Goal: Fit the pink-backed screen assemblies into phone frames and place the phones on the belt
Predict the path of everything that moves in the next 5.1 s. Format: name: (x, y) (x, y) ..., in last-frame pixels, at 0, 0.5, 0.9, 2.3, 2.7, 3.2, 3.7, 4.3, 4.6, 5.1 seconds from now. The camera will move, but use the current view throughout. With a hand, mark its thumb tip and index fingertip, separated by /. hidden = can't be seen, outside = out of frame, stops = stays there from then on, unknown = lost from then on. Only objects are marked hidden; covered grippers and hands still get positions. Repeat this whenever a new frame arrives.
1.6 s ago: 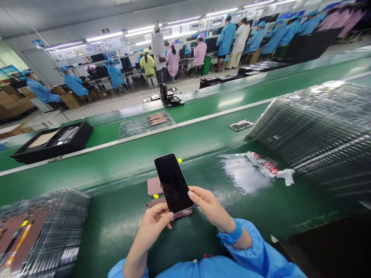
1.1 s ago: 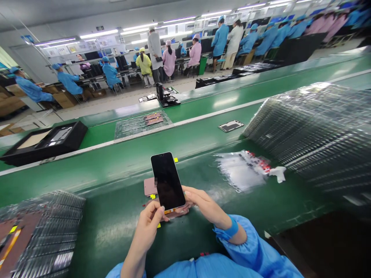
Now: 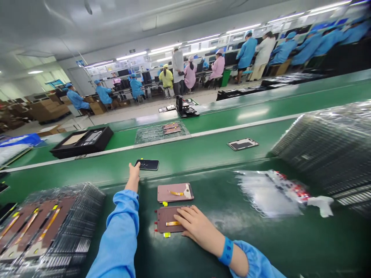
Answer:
assembled black phone: (147, 164) (93, 170) stops
pink-backed screen assembly: (173, 219) (176, 192) (185, 227) (191, 237) (184, 247) (162, 212) (185, 203) (215, 192) (219, 187) (218, 188)
phone frame with black inner panel: (243, 144) (243, 144) (243, 144) (243, 144) (243, 144) (243, 144) (243, 144) (243, 144) (189, 153) (169, 154)
clear protective film: hidden hidden hidden (191, 234) (185, 238) (295, 201) (277, 190) hidden hidden hidden
left hand: (122, 161)/(118, 159) (157, 207)/(150, 194) (165, 207)/(167, 203) (173, 219)/(172, 218) (166, 205)/(167, 214) (142, 190)/(144, 192) unknown
right hand: (167, 238)/(159, 221) (178, 212)/(169, 199) (180, 199)/(175, 188) (173, 220)/(167, 219) (171, 231)/(165, 231) (297, 184)/(286, 188) (265, 172)/(271, 167) (208, 172)/(184, 177) (208, 170)/(189, 172) (207, 172)/(189, 172)

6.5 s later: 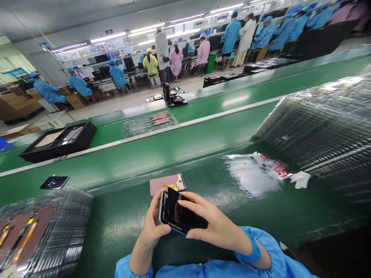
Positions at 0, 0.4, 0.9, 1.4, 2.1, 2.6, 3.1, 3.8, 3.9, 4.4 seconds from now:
pink-backed screen assembly: (185, 212) (182, 211) (181, 211) (181, 212) (180, 214) (179, 220) (169, 206) (174, 183) stops
phone frame with black inner panel: (181, 215) (175, 213) (173, 212) (173, 213) (177, 211) (180, 216) (170, 204) (174, 183) stops
left hand: (150, 232)/(147, 192) (155, 231)/(148, 191) (155, 229)/(150, 192) (157, 228)/(149, 192) (158, 235)/(149, 194) (153, 245)/(147, 197) unknown
right hand: (172, 242)/(163, 204) (168, 240)/(160, 207) (168, 241)/(160, 207) (168, 244)/(159, 209) (168, 244)/(159, 212) (166, 257)/(156, 215) (174, 207)/(163, 210) (176, 198)/(170, 206) (175, 198)/(168, 204) (177, 198)/(163, 199)

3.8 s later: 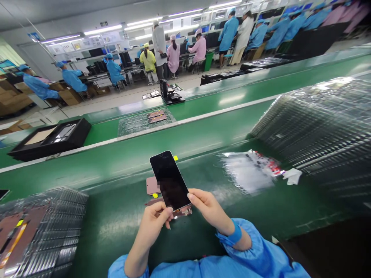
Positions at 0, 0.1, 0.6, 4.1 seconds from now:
left hand: (158, 210)/(154, 223) (157, 209)/(152, 221) (153, 206)/(150, 220) outside
right hand: (172, 196)/(167, 204) (172, 196)/(165, 202) (173, 196)/(160, 197) (168, 189)/(164, 192)

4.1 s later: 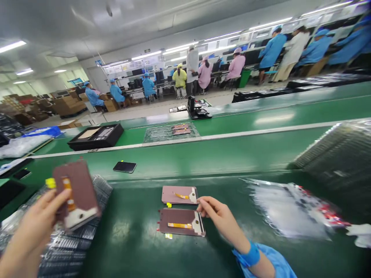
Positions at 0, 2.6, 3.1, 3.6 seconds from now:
pink-backed screen assembly: (77, 194) (173, 219) stops
pink-backed screen assembly: hidden outside outside (13, 265)
left hand: (53, 195)/(50, 194) outside outside outside

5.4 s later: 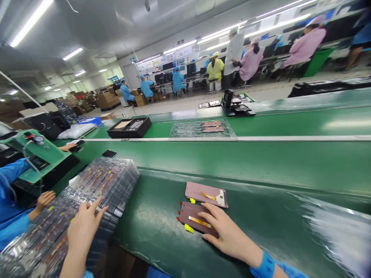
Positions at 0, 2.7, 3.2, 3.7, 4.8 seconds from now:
pink-backed screen assembly: (200, 219) (200, 219) (200, 219) (200, 219) (221, 243)

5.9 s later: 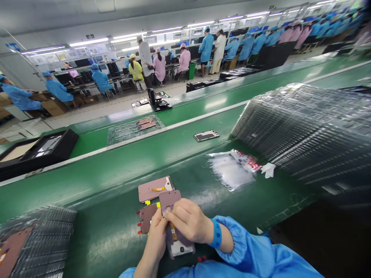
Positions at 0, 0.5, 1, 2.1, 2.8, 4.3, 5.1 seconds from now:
pink-backed screen assembly: (176, 224) (168, 228) (160, 219) (174, 195) (183, 200) (203, 176) (179, 199)
clear protective film: (176, 224) (174, 237) (259, 198) hidden hidden hidden hidden
phone frame with black inner panel: (206, 136) (206, 136) (206, 136) (206, 136) (206, 136) (148, 172) (172, 216)
left hand: (154, 215)/(156, 209) (142, 201)/(146, 204) (131, 201)/(132, 196) (145, 199)/(131, 183) (145, 191)/(138, 182) (113, 175)/(111, 166) (136, 226)/(138, 196)
right hand: (156, 222)/(150, 220) (167, 250)/(156, 250) (267, 160)/(260, 162) (160, 208)/(159, 199) (169, 214)/(169, 205) (191, 166)/(177, 168) (169, 226)/(160, 196)

